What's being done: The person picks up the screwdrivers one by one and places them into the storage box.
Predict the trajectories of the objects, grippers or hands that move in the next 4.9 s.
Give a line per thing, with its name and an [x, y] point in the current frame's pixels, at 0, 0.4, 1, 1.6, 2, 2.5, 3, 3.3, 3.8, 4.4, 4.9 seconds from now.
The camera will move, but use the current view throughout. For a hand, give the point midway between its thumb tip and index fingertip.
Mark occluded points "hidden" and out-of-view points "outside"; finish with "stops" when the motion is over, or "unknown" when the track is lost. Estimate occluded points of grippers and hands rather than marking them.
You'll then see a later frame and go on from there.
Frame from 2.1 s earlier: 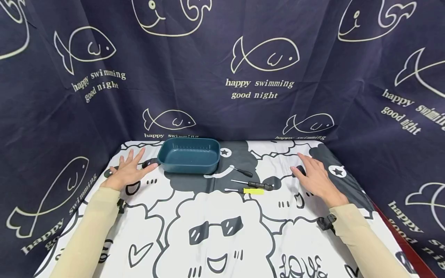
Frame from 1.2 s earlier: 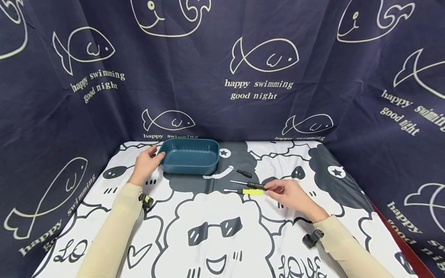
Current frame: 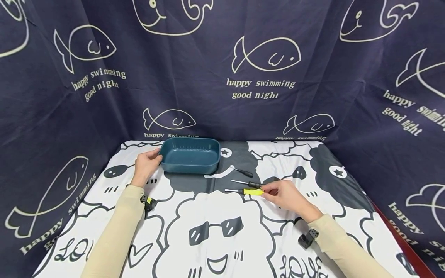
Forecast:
yellow-handled screwdriver: [248, 192] [247, 191] [247, 192] [246, 190] [245, 181] [238, 162] [219, 153] [211, 151] [201, 148] [194, 147] [189, 151]
right hand: [266, 194] [265, 196] [264, 197] [264, 193] [264, 185] [255, 168] [237, 159] [229, 156] [217, 153] [209, 151] [204, 155]

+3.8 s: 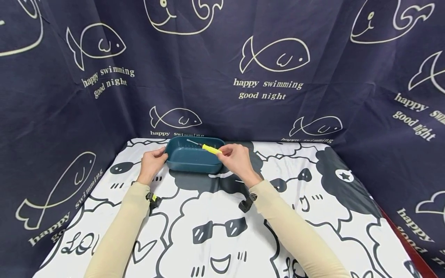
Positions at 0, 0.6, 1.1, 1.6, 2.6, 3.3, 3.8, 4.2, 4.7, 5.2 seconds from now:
yellow-handled screwdriver: [207, 148] [200, 146] [195, 150] [192, 152] [188, 158] [180, 161] stops
right hand: [223, 153] [214, 151] [210, 154] [207, 156] [201, 157] [206, 151] [209, 152] [221, 155] [236, 163] [255, 169]

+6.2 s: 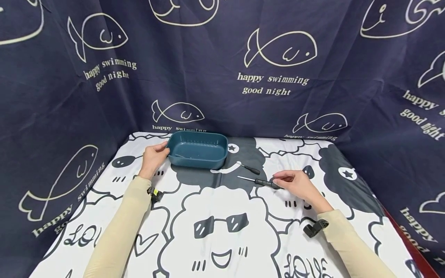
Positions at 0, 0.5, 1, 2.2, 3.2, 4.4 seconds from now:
large black screwdriver: [261, 181] [259, 181] [260, 182] [259, 183] [261, 175] [248, 154]
right hand: [278, 180] [279, 184] [278, 186] [278, 186] [280, 180] [269, 160]

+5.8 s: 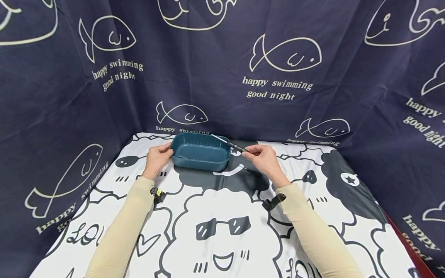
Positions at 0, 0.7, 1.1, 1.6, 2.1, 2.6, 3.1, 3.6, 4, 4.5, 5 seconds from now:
large black screwdriver: [234, 146] [220, 146] [213, 146] [209, 144] [205, 143] [203, 143] [202, 144] [202, 151] [199, 160] stops
right hand: [248, 152] [234, 152] [227, 151] [223, 149] [218, 149] [216, 149] [215, 149] [215, 148] [215, 145] [220, 143] [231, 146]

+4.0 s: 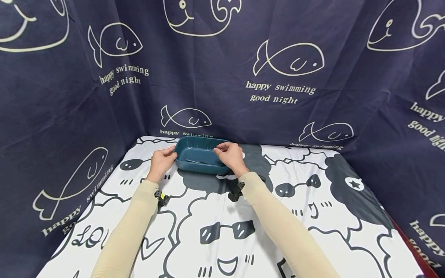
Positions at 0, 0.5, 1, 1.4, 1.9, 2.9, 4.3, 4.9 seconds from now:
right hand: [219, 149] [224, 147] [235, 149] [247, 153] [258, 158] [265, 173] [264, 178] [264, 177]

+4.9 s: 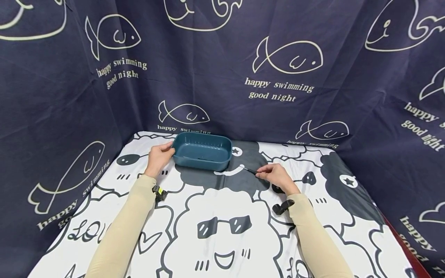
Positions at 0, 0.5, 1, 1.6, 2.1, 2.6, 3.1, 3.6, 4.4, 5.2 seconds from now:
small black screwdriver: [252, 171] [253, 170] [253, 167] [253, 156] [247, 152] [238, 145] [229, 140] [221, 139] [210, 142] [206, 146]
right hand: [262, 174] [262, 173] [263, 170] [262, 161] [258, 157] [249, 151] [239, 146] [231, 144] [220, 147] [216, 150]

